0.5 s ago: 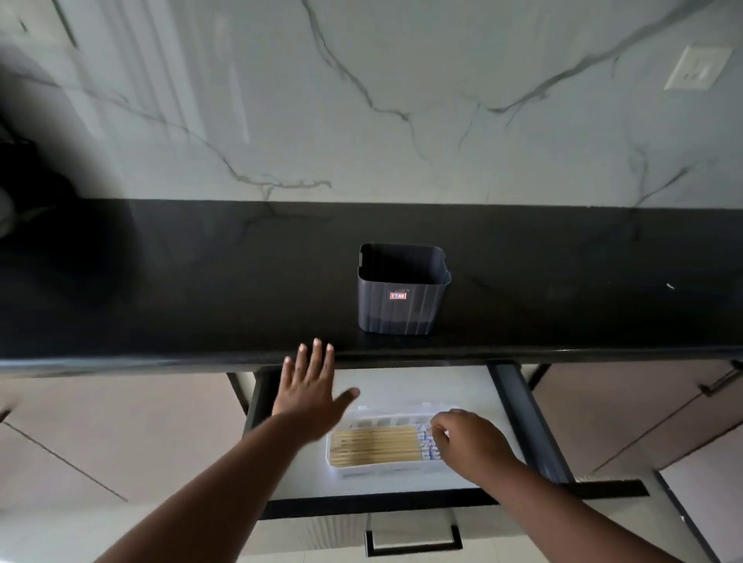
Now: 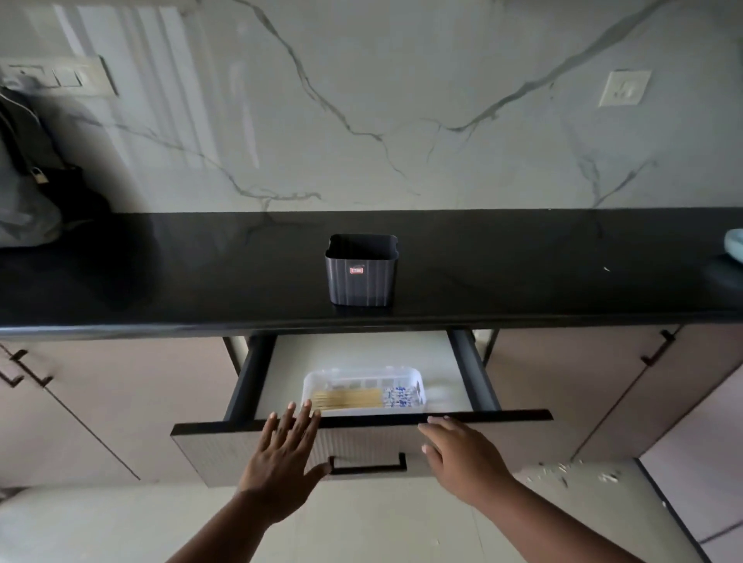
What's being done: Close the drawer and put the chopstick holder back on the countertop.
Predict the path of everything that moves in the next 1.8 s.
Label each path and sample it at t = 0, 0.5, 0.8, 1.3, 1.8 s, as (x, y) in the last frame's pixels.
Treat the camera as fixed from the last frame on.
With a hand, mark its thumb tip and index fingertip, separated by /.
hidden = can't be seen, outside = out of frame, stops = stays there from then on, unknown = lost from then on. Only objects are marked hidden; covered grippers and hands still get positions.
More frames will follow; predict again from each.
ribbed drawer with black handle: (366, 439) (365, 432) (362, 384) (351, 325) hidden
dark ribbed chopstick holder: (361, 270) (361, 270) (361, 270) (361, 270) (365, 247)
left hand: (331, 463)/(308, 436) (325, 472)/(304, 410) (326, 433)/(314, 377) (320, 259)/(296, 238) (349, 219)/(336, 210)
right hand: (425, 440)/(417, 419) (431, 467)/(430, 410) (418, 414)/(420, 364) (376, 269)/(400, 258) (381, 218)/(392, 211)

